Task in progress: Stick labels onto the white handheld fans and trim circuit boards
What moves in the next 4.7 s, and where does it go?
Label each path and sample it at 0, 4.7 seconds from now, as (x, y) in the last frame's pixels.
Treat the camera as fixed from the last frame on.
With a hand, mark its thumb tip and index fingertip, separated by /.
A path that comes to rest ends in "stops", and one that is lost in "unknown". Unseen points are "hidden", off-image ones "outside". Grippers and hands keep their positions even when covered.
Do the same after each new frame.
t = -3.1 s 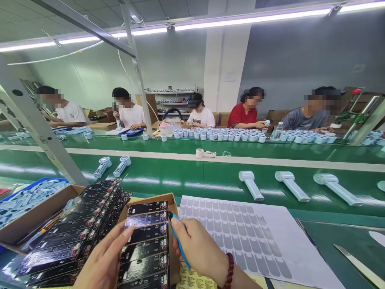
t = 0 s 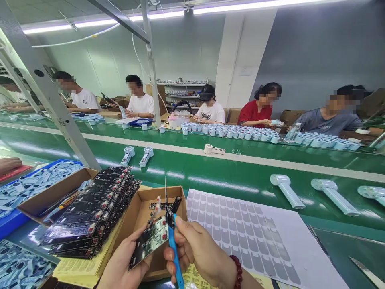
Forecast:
blue-handled flush cutters: (173, 245) (183, 221)
black circuit board panel: (89, 204) (150, 252)
left hand: (153, 232)/(149, 224) (142, 198)/(154, 202)
right hand: (179, 212)/(176, 241) (176, 198)/(181, 225)

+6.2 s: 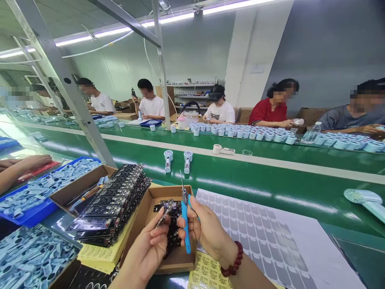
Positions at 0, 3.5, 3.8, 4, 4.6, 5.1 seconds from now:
blue-handled flush cutters: (186, 219) (193, 231) (187, 223) (188, 222) (184, 232) (184, 240)
black circuit board panel: (111, 195) (160, 235) (160, 236) (165, 237) (160, 236) (155, 229)
left hand: (162, 216)/(164, 214) (156, 196)/(157, 192) (168, 211)/(175, 210) (167, 206)/(177, 208) (165, 211)/(173, 214) (154, 204)/(154, 200)
right hand: (192, 192)/(189, 216) (184, 205)/(189, 236) (183, 199)/(185, 223) (184, 198)/(186, 220) (184, 198)/(184, 228) (177, 212)/(185, 246)

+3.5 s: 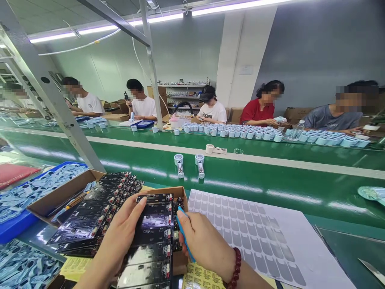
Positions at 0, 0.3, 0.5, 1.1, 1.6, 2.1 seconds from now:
blue-handled flush cutters: (185, 234) (179, 226) (180, 224) (174, 235) (174, 243) (174, 239)
left hand: (146, 200)/(147, 196) (160, 214)/(167, 214) (159, 209)/(169, 211) (156, 215)/(165, 217) (144, 209)/(145, 204) (149, 218)/(151, 221)
right hand: (176, 208)/(181, 239) (175, 202)/(177, 226) (176, 200)/(178, 223) (174, 200)/(175, 232) (168, 216)/(177, 249) (175, 206)/(176, 231)

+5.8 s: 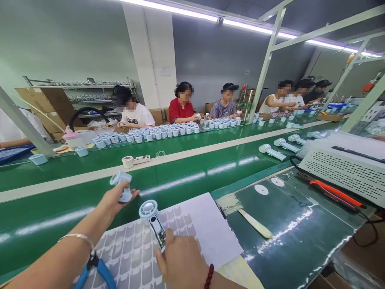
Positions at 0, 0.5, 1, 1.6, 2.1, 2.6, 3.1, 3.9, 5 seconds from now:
pale blue-white handheld fan: (123, 186) (109, 234) outside outside outside outside outside outside outside
right hand: (157, 259)/(167, 241) (193, 218)/(185, 212) (187, 223)/(183, 210) outside outside outside/(168, 257) (212, 247)/(211, 255) outside outside

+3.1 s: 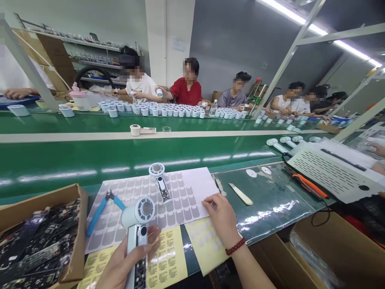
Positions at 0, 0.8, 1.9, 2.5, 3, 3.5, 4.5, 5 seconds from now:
pale blue-white handheld fan: (138, 239) (134, 245) (140, 222) (140, 213) (135, 180) (139, 158) (147, 161) (147, 161)
pale blue-white handheld fan: (161, 181) (161, 181) (161, 181) (161, 181) (161, 181) (161, 181) (135, 226) (136, 232)
left hand: (151, 239)/(147, 228) (151, 240)/(146, 232) (134, 208)/(145, 202) (148, 219)/(147, 205) (145, 187)/(140, 178) (143, 152)/(134, 151) (144, 214)/(149, 213) (146, 212)/(143, 221)
right hand: (204, 202)/(202, 208) (174, 230)/(175, 238) (148, 242)/(152, 248) (153, 232)/(155, 240) (191, 187)/(186, 184) (193, 192)/(186, 181) (181, 203)/(184, 186) (143, 265)/(148, 224)

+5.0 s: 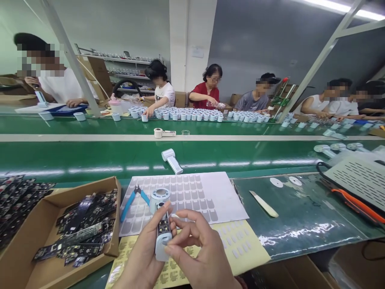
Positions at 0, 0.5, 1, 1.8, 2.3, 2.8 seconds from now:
pale blue-white handheld fan: (162, 223) (161, 223) (164, 223) (168, 233) (176, 217) (173, 207)
left hand: (169, 207)/(168, 214) (169, 206)/(167, 214) (171, 212)/(169, 215) (182, 234)/(179, 223) (173, 205)/(170, 203) (170, 198)/(171, 194)
right hand: (169, 252)/(172, 217) (167, 251)/(168, 220) (161, 251)/(173, 212) (193, 236)/(192, 244) (180, 236)/(182, 241) (180, 223)/(182, 227)

